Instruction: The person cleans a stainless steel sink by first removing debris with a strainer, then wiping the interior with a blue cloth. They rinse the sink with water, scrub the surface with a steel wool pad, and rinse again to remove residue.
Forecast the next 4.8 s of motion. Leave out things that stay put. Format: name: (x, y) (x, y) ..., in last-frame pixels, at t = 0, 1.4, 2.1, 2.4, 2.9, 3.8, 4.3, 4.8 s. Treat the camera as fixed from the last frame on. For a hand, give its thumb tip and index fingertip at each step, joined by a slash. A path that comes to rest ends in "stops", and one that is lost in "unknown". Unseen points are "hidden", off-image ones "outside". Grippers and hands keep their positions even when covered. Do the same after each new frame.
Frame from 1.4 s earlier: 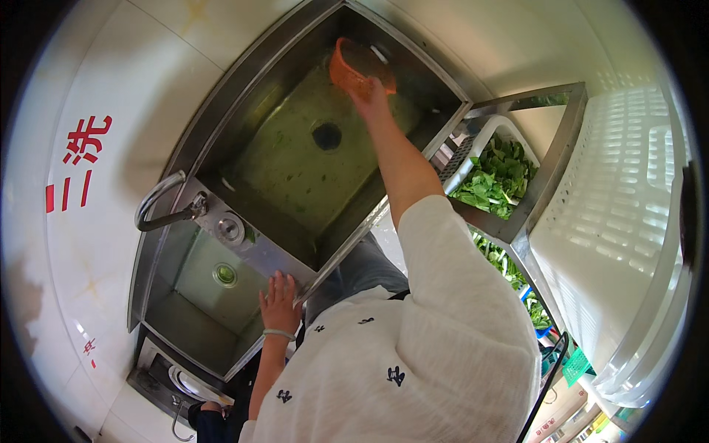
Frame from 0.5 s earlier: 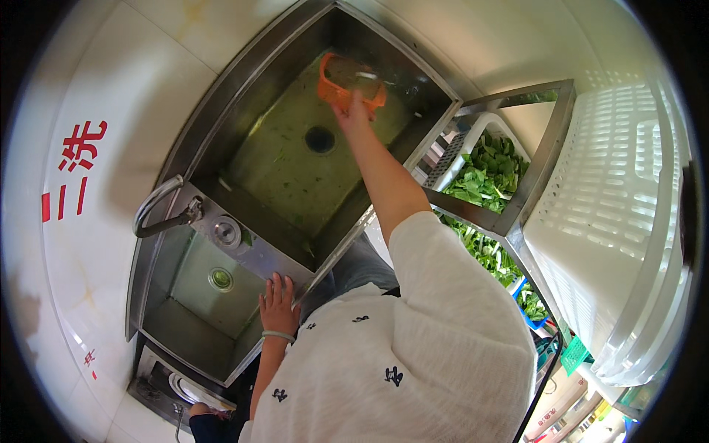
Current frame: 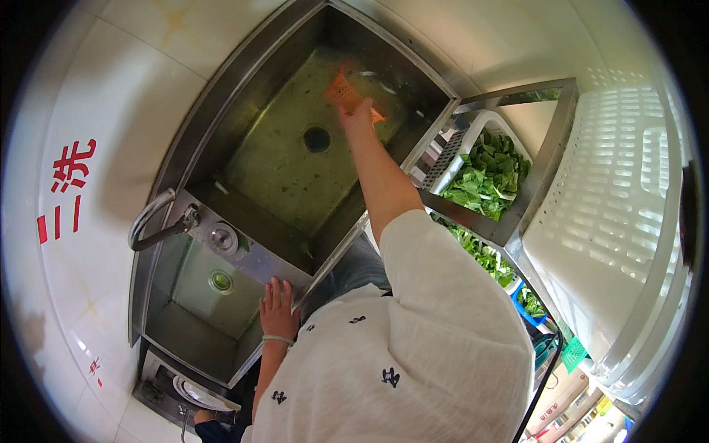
orange plastic basket: (353, 95) (366, 115) (352, 93) (309, 119) (247, 175) (261, 166) (284, 225) (288, 219)
vegetable stem and leaf scraps: hidden (364, 109) (357, 72) (303, 102) (253, 158) (265, 158) (292, 206) (306, 216)
right hand: (367, 96)/(360, 107) (367, 122)/(360, 113) (376, 106)/(394, 87) (340, 106)/(345, 80) (258, 152)/(260, 124) (275, 129)/(250, 120) (285, 195)/(266, 203) (274, 193)/(260, 203)

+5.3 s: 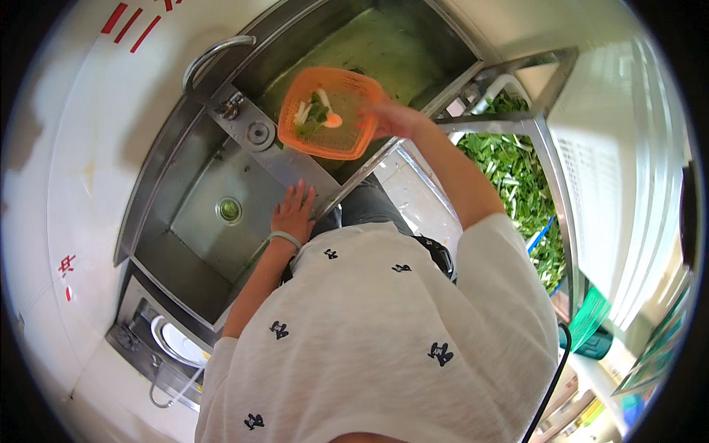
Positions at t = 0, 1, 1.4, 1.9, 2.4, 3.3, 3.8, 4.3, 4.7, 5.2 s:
orange plastic basket: (330, 113) (548, 304) (567, 288) (550, 316) (565, 324) (583, 295) stops
green leaf scrap: (279, 139) (279, 139) (279, 139) (279, 139) (279, 139) (279, 139) (279, 139) (283, 152) (333, 126) (333, 126)
vegetable stem and leaf scraps: (314, 111) (552, 299) hidden hidden hidden hidden hidden hidden hidden hidden
left hand: (310, 222)/(311, 189) (287, 198)/(290, 164) (295, 205)/(283, 182) (317, 204)/(306, 184) (349, 201)/(340, 180) (276, 179)/(259, 167) (284, 158)/(267, 149) (291, 156)/(287, 154) (332, 139)/(320, 123) (336, 137)/(331, 132)
right hand: (365, 107)/(362, 95) (546, 308)/(549, 313) (553, 294)/(560, 292) (540, 320)/(548, 327) (555, 347)/(555, 329) (453, 215)/(452, 204) (347, 103)/(350, 99) (344, 92)/(349, 78) (361, 92)/(359, 80) (352, 90)/(361, 91)

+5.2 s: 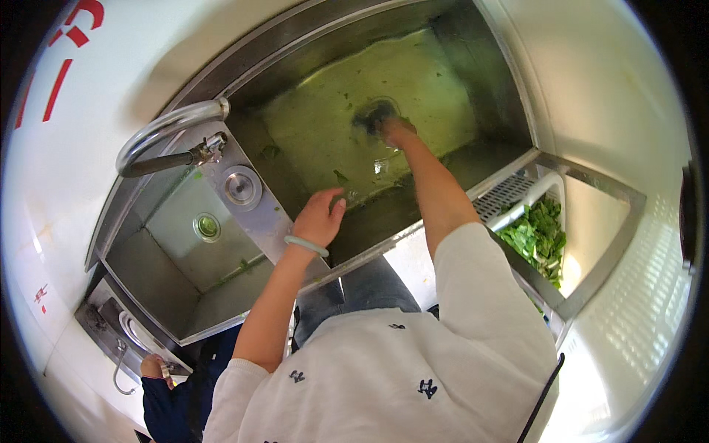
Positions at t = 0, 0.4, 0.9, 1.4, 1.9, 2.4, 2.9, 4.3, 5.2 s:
blue cloth: (379, 117) (382, 133) (380, 141) (434, 169) (421, 177) (424, 174) (410, 171) (192, 232) (164, 253)
metal drain strainer cup: hidden (361, 158) (368, 189) (365, 160) (381, 114) (376, 114) (382, 113) stops
left hand: (341, 202)/(335, 188) (338, 136)/(333, 131) (384, 205)/(363, 165) (369, 174)/(353, 126) (381, 131)/(364, 103) (378, 144)/(377, 112) (403, 175)/(407, 170) (141, 188)/(174, 176) (147, 218)/(158, 211)
right hand: (375, 124)/(386, 127) (401, 119)/(402, 117) (402, 125)/(401, 124) (448, 155)/(458, 157) (422, 183)/(432, 184) (425, 185)/(433, 185) (442, 161)/(436, 162) (184, 194)/(192, 169) (195, 273)/(196, 258)

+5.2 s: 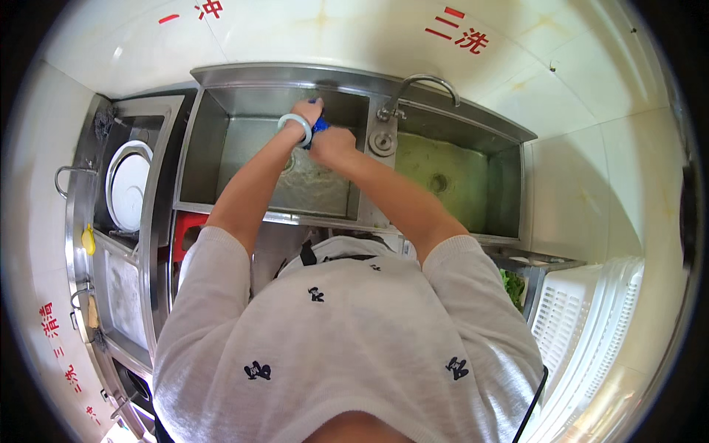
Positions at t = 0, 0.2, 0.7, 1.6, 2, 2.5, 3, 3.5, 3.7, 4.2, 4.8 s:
blue cloth: (319, 123) (324, 125) (325, 129) (371, 92) (571, 156) hidden (684, 230) (675, 221) stops
left hand: (323, 102)/(316, 109) (329, 105)/(316, 112) (311, 85)/(322, 98) (238, 28)/(250, 36) (360, 55)/(380, 61) unknown
right hand: (317, 153)/(322, 149) (323, 146)/(325, 144) (331, 119)/(326, 135) (541, 106)/(506, 110) (633, 186)/(660, 164) unknown

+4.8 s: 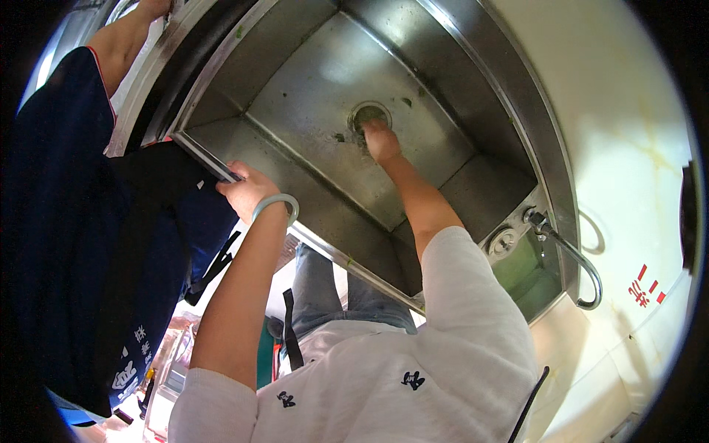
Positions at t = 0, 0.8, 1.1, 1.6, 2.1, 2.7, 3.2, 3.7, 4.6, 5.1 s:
curved chrome faucet: (589, 269) (589, 269) (589, 269) (589, 269) (589, 269) (584, 278) (598, 243) (600, 257) stops
left hand: (229, 161)/(228, 184) (233, 160)/(228, 181) (234, 158)/(231, 179) (230, 163)/(227, 183) (231, 152)/(226, 169) (229, 159)/(221, 174) (236, 159)/(229, 176) (233, 156)/(227, 174) (228, 177)/(226, 179) (234, 179)/(232, 182)
right hand: (366, 136)/(366, 127) (363, 125)/(371, 126) (368, 118)/(370, 124) (361, 121)/(366, 125) (504, 212)/(516, 196) (585, 288)/(583, 302) (614, 243)/(601, 226) (525, 251)/(541, 239) (369, 132)/(369, 118) (384, 140)/(383, 129)

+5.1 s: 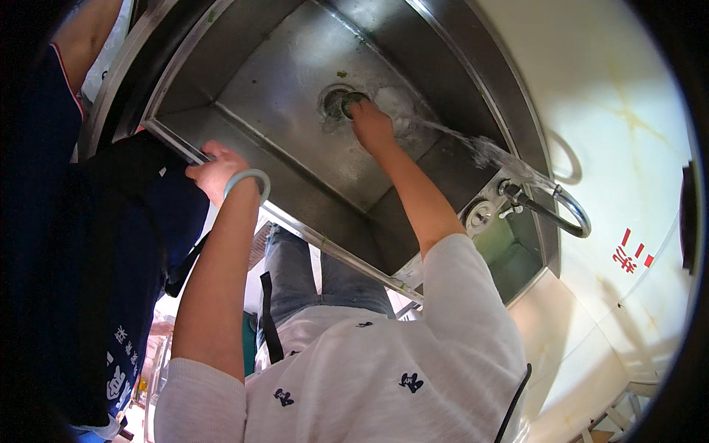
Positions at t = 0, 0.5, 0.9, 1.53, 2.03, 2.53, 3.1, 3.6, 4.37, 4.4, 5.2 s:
metal drain strainer cup: (354, 105) (417, 117) (354, 165) (392, 112) (405, 117) (465, 119) (479, 118) (429, 214) (466, 254) stops
left hand: (206, 163)/(204, 167) (212, 146)/(208, 160) (208, 143)/(203, 158) (208, 140)/(203, 157) (207, 140)/(202, 160) (208, 139)/(201, 159) (211, 141)/(204, 159) (212, 144)/(206, 163) (212, 145)/(206, 164) (213, 145)/(207, 163) (206, 142)/(211, 157)
right hand: (357, 122)/(356, 110) (414, 131)/(418, 125) (356, 180)/(360, 172) (405, 106)/(397, 110) (403, 102)/(410, 104) (442, 117)/(447, 111) (466, 112)/(466, 114) (443, 197)/(431, 201) (377, 279)/(390, 248) (364, 277)/(378, 245) (430, 118)/(420, 124)

